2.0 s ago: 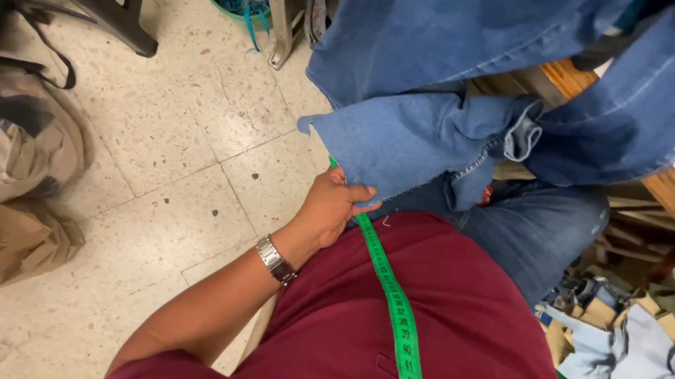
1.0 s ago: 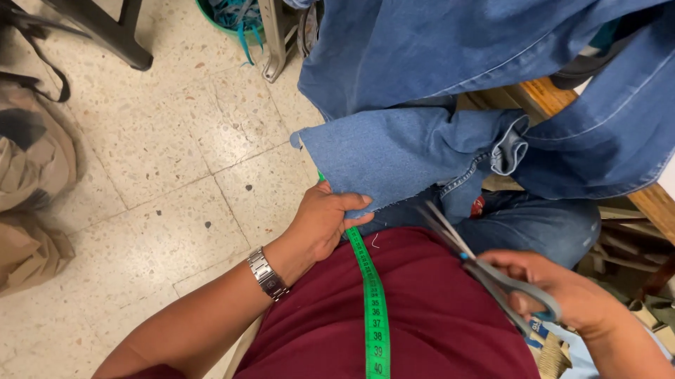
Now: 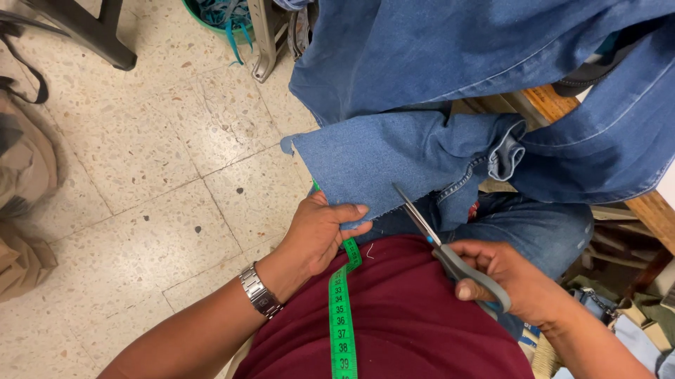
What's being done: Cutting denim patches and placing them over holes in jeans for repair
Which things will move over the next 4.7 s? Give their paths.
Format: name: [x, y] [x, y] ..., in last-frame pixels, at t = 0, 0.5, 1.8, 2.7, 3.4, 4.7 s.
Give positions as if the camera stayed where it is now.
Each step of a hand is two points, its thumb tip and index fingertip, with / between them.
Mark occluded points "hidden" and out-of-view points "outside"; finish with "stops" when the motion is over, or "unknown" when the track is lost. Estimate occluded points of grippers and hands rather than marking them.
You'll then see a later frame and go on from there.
grey and blue scissors: [437, 246] [430, 234] [424, 216] [419, 213] [420, 217] [420, 200]
large denim offcut: [408, 158] [407, 160] [412, 151] [414, 148] [413, 149] [422, 148]
left hand: [367, 209]/[346, 199] [367, 211]/[347, 200] [369, 214]/[351, 203] [370, 214]/[354, 203] [368, 216]/[349, 207] [358, 167]/[348, 153]
right hand: [454, 290]/[432, 267] [449, 279]/[425, 252] [436, 258]/[415, 226] [429, 258]/[414, 221] [424, 263]/[414, 227] [427, 249]/[415, 207]

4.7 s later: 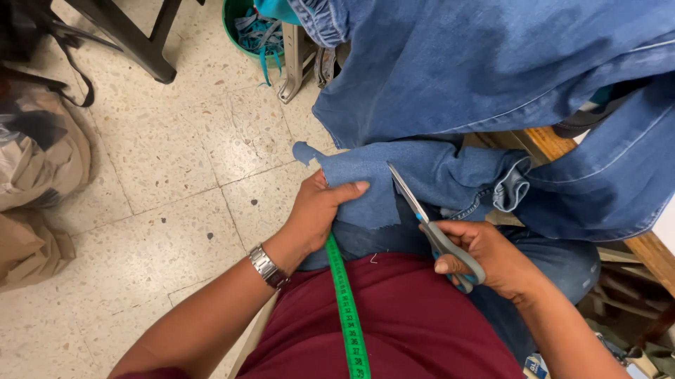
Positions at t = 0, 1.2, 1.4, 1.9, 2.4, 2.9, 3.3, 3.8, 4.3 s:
grey and blue scissors: [426, 223] [478, 254] [471, 254] [466, 246] [460, 213] [464, 215] [460, 211] [459, 207] [453, 201]
small denim patch: hidden hidden hidden [381, 201] [384, 179] [389, 181] stops
large denim offcut: [430, 175] [456, 187] [452, 188] [462, 187] [455, 189] [465, 190] [466, 186] [465, 182] [465, 177]
left hand: [371, 187]/[363, 173] [431, 232]/[419, 202] [425, 236]/[411, 201] [382, 224]/[385, 189] [371, 205]/[400, 180] [379, 208]/[420, 173] [380, 210]/[413, 164] stops
right hand: [430, 269]/[421, 229] [495, 316]/[449, 256] [484, 315]/[447, 257] [492, 308]/[447, 244] [489, 272]/[451, 207] [494, 274]/[457, 206] [482, 270]/[457, 204] [479, 266]/[456, 202] [471, 264]/[453, 197]

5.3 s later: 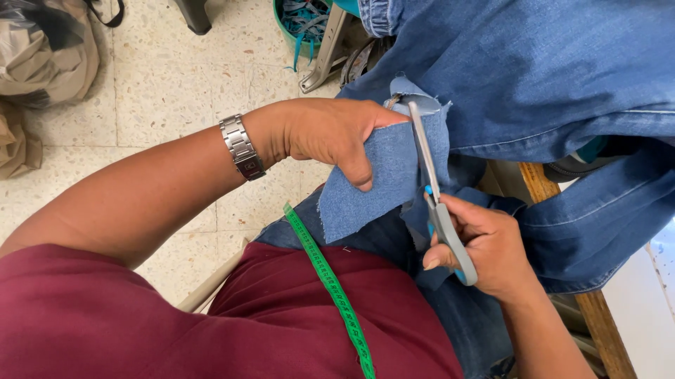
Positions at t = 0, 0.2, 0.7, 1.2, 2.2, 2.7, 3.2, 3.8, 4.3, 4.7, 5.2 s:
grey and blue scissors: [435, 198] [453, 209] [562, 353] outside outside stops
small denim patch: [374, 177] [359, 181] [495, 205] outside outside outside outside outside outside outside outside
large denim offcut: [448, 189] [433, 195] [470, 210] stops
left hand: [369, 192]/[414, 168] [354, 181]/[393, 166] [468, 193]/[557, 158] outside outside outside outside outside outside outside outside
right hand: [422, 265]/[432, 199] [431, 277]/[452, 204] outside outside outside outside outside outside outside outside outside

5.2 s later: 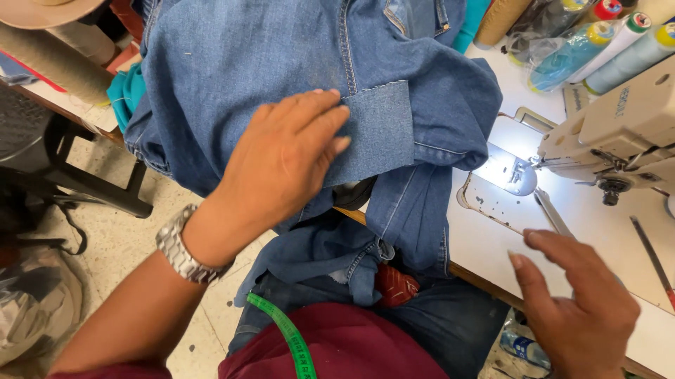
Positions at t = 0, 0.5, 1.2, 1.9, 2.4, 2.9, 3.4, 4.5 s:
grey and blue scissors: [559, 223] [559, 223] [577, 249] [576, 252] [580, 254] [585, 269] hidden [400, 305]
small denim patch: [367, 135] [369, 137] [368, 140] [366, 141] [366, 142] [366, 142] [382, 210] [341, 249]
left hand: [345, 142]/[346, 110] [366, 109]/[381, 79] [372, 111]/[380, 87] [377, 106]/[372, 98] [376, 105]/[370, 102] [376, 105]/[371, 98] [346, 200]/[342, 208] [327, 202]/[317, 206]
right hand: [511, 254]/[531, 235] [482, 300]/[494, 277] [583, 286]/[594, 272] [591, 305]/[602, 276] [595, 307]/[602, 276] [598, 319]/[608, 294] unknown

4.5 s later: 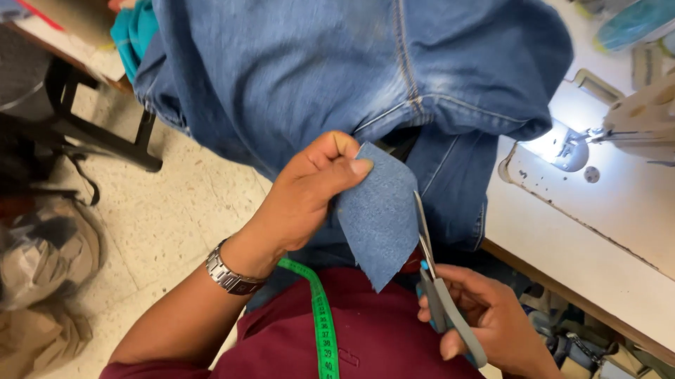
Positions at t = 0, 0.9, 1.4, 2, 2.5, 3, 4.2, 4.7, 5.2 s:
grey and blue scissors: [429, 274] [392, 279] [389, 280] [387, 276] [385, 276] [379, 273] [449, 233] [404, 286] outside
small denim patch: [379, 216] [332, 229] [325, 234] [326, 242] [315, 245] [315, 254] [371, 238] [355, 322] [297, 366]
left hand: [365, 162]/[353, 167] [335, 209]/[333, 195] [331, 214]/[331, 201] [335, 227]/[338, 206] [326, 223]/[319, 226] [329, 229]/[324, 243] [321, 229]/[332, 227] [357, 335]/[359, 311] [297, 359]/[264, 341]
right hand: [447, 341]/[430, 267] [400, 345]/[397, 267] [396, 346]/[399, 267] [394, 339]/[400, 264] [394, 333]/[400, 266] [387, 331]/[396, 260] [395, 277]/[439, 226] [376, 313]/[421, 260] outside/[505, 322]

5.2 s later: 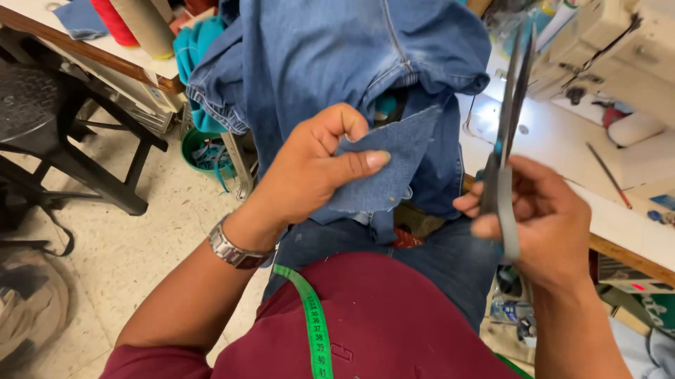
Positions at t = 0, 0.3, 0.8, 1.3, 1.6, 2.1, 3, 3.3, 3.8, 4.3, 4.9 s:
grey and blue scissors: [499, 160] [499, 200] [489, 228] [552, 236] [536, 252] [539, 271] [526, 263] [525, 264] [523, 271] [523, 257] [524, 245]
small denim patch: [385, 164] [422, 176] [444, 123] [543, 173] [528, 154] [527, 160] stops
left hand: [385, 159]/[362, 151] [407, 155]/[413, 146] [439, 106]/[444, 92] [537, 165]/[542, 153] [527, 169]/[529, 169] [537, 181]/[543, 177] [538, 180]/[543, 179] [538, 180]/[543, 178] [536, 182]/[542, 181] [540, 183]/[545, 182] [543, 185]/[549, 182]
right hand: [473, 231]/[499, 160] [482, 278]/[492, 193] [498, 302]/[487, 219] [528, 267]/[541, 244] [526, 279]/[531, 258] [546, 293]/[537, 278] [526, 287]/[526, 274] [519, 290]/[525, 274] [517, 298]/[524, 283] [519, 281]/[524, 268] [517, 269]/[521, 257]

